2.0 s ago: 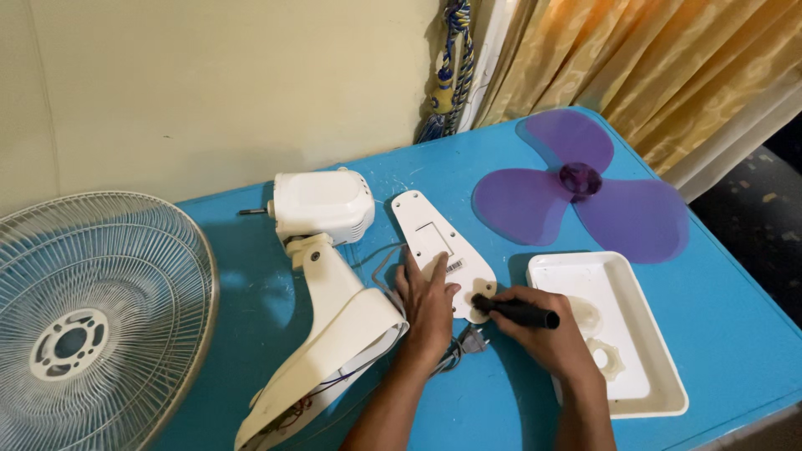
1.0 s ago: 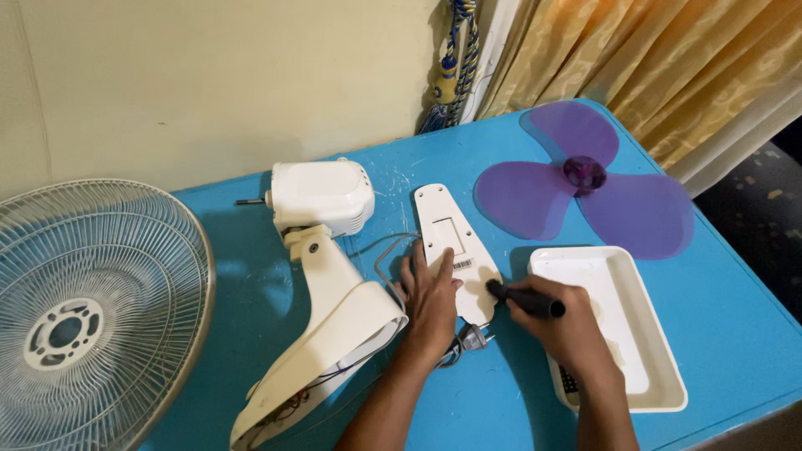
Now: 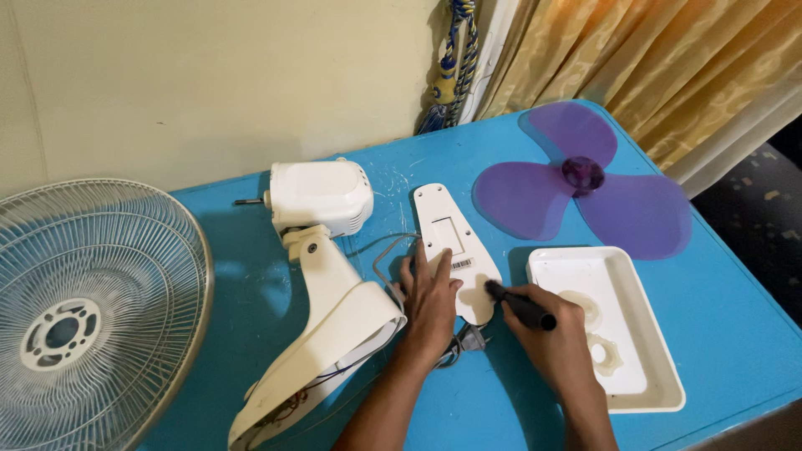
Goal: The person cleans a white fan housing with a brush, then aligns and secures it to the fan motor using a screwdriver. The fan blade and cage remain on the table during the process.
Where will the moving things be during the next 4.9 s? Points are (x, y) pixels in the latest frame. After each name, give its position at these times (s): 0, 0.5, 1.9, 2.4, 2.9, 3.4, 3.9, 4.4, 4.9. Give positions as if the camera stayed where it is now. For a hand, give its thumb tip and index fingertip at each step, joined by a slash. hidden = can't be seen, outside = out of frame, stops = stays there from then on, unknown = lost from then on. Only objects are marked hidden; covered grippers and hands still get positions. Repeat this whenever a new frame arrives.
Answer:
black cleaning brush: (521, 307) (510, 301) (506, 311) (506, 313) (487, 311) (469, 314) (466, 300) (479, 292) (499, 288)
left hand: (458, 285)/(448, 256) (458, 285)/(448, 257) (449, 283)/(448, 259) (449, 282)/(450, 258) (433, 280)/(449, 257) (427, 288)/(449, 260) (427, 285)/(448, 259) (426, 282)/(446, 256) (430, 278)/(446, 258)
right hand: (506, 310)/(511, 292) (495, 301)/(500, 283) (490, 316)/(499, 296) (488, 316)/(496, 297) (472, 315)/(478, 293) (453, 319)/(456, 299) (448, 302)/(453, 278) (464, 297)/(471, 276) (486, 290)/(494, 271)

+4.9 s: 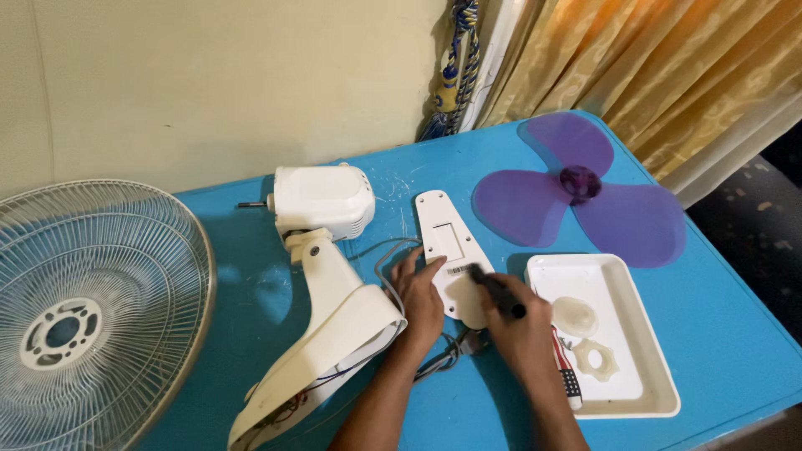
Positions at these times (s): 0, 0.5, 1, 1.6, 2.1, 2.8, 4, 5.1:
black cleaning brush: (497, 292) (499, 303) (479, 316) (519, 306) (474, 337) (514, 320) (474, 334) (510, 317)
left hand: (429, 281)/(444, 262) (435, 280)/(445, 260) (426, 283)/(445, 261) (441, 280)/(446, 260) (442, 282)/(446, 261) (442, 284)/(446, 262) (449, 287)/(445, 265) (450, 289)/(447, 267)
right hand: (485, 293)/(492, 275) (484, 303)/(491, 284) (465, 318)/(468, 294) (504, 303)/(516, 288) (453, 337)/(459, 313) (497, 318)/(504, 302) (459, 337)/(464, 314) (494, 314)/(505, 307)

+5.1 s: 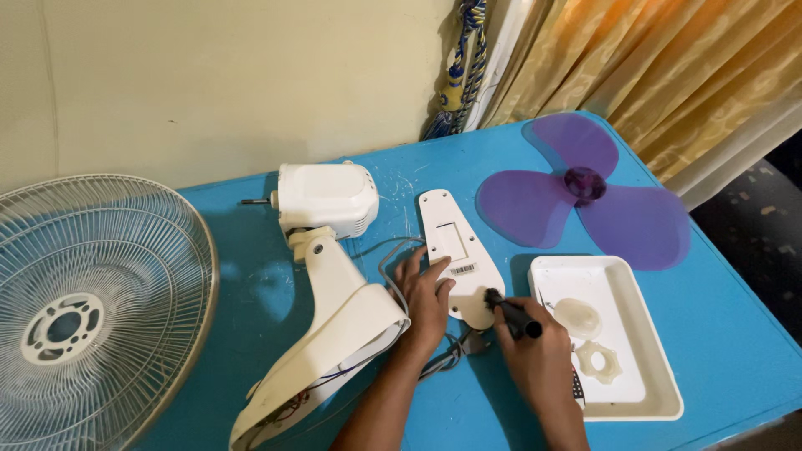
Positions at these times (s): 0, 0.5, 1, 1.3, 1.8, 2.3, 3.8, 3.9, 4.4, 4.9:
black cleaning brush: (514, 314) (502, 331) (520, 336) (511, 349) (530, 315) (525, 305) (474, 308) (490, 301) (496, 318) (521, 303)
left hand: (453, 286)/(450, 263) (455, 286)/(451, 261) (456, 285)/(453, 263) (456, 285)/(451, 263) (455, 287)/(451, 262) (448, 282)/(450, 262) (434, 282)/(446, 262) (427, 284)/(445, 261) (429, 283)/(445, 261) (434, 275)/(445, 259)
right hand: (498, 312)/(509, 305) (486, 335)/(493, 318) (501, 337)/(510, 323) (492, 351)/(501, 333) (513, 313)/(524, 300) (508, 303)/(518, 291) (459, 313)/(464, 291) (476, 307)/(482, 285) (481, 319)/(488, 300) (504, 301)/(513, 290)

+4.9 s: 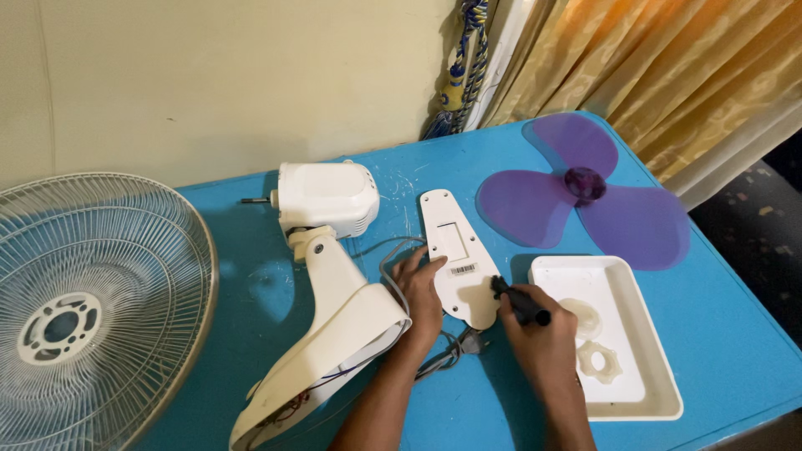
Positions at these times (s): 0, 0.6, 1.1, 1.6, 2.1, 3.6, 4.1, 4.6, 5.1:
white plastic base cover plate: (457, 256) (457, 252) (458, 253) (459, 253) (459, 256) (463, 254) (489, 245) (499, 256) (500, 260)
black cleaning brush: (521, 302) (472, 302) (520, 284) (454, 292) (513, 272) (519, 269) (519, 285) (546, 268) (572, 267)
left hand: (434, 274)/(444, 259) (432, 279)/(443, 258) (432, 276)/(445, 259) (435, 283)/(444, 259) (431, 278)/(445, 261) (461, 284)/(437, 241) (456, 268)/(446, 230) (461, 271)/(462, 246) (460, 269)/(463, 246)
right hand: (504, 300)/(513, 289) (458, 304)/(464, 283) (503, 282)/(513, 275) (442, 301)/(444, 277) (496, 266)/(504, 260) (500, 263)/(510, 253) (497, 282)/(502, 263) (525, 261)/(539, 242) (555, 252)/(573, 239)

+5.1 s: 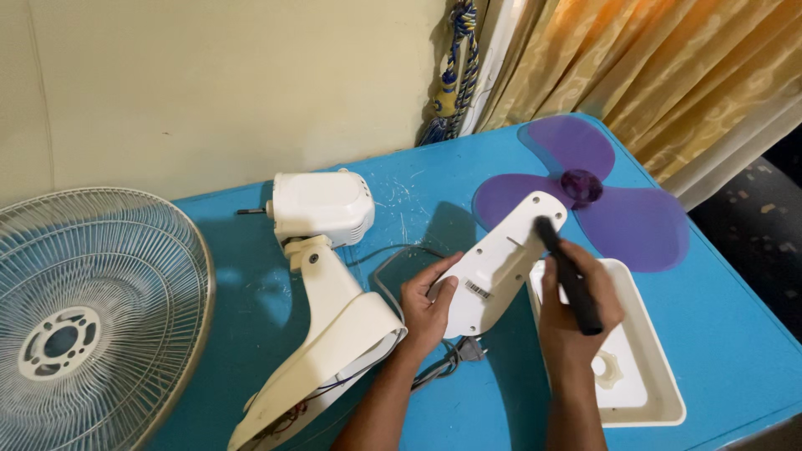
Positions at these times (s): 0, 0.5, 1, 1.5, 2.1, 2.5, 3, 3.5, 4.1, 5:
white plastic base cover plate: (496, 267) (502, 271) (504, 273) (486, 258) (473, 250) (477, 250) (491, 253) (499, 280) (498, 356) (464, 440)
black cleaning brush: (568, 274) (611, 271) (600, 268) (555, 287) (571, 305) (656, 322) (624, 331) (616, 331) (629, 325) (629, 325)
left hand: (456, 277)/(458, 253) (461, 280)/(469, 258) (463, 280)/(470, 259) (447, 272)/(451, 249) (440, 267)/(440, 244) (445, 267)/(447, 243) (457, 269)/(462, 244) (460, 292)/(468, 265) (453, 363)/(460, 334) outside/(434, 417)
right hand: (550, 260)/(568, 247) (594, 252)/(615, 239) (584, 250)/(608, 234) (536, 284)/(543, 262) (545, 317)/(544, 306) (635, 325)/(648, 334) (625, 338)/(641, 346) (626, 341)/(645, 341) (549, 375)/(567, 337) (509, 392)/(521, 363)

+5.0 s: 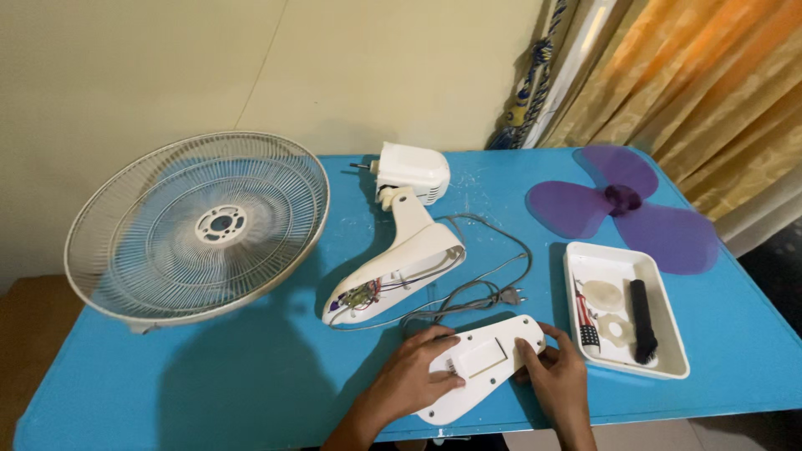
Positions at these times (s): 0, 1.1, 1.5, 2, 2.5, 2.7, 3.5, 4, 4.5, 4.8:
white plastic base cover plate: (476, 370) (457, 379) (459, 378) (465, 370) (475, 364) (471, 355) (471, 343) (469, 338) (488, 313) (517, 304)
white fan motor and stand body with cord: (415, 238) (407, 239) (410, 236) (412, 238) (415, 233) (418, 226) (402, 199) (418, 194) stops
left hand: (461, 386)/(456, 343) (385, 299)/(363, 261) (394, 291)/(372, 260) (396, 292)/(375, 268) (399, 295)/(377, 265) (395, 282)/(381, 259) (380, 245)/(388, 234) (394, 237)/(404, 225) stops
right hand: (520, 341)/(534, 327) (499, 351)/(524, 334) (495, 353)/(524, 335) (494, 356)/(519, 343) (498, 350)/(521, 346) (512, 332)/(528, 326) (528, 310)/(536, 303) (526, 305)/(529, 293) (545, 271)/(543, 261) (578, 245)/(571, 240)

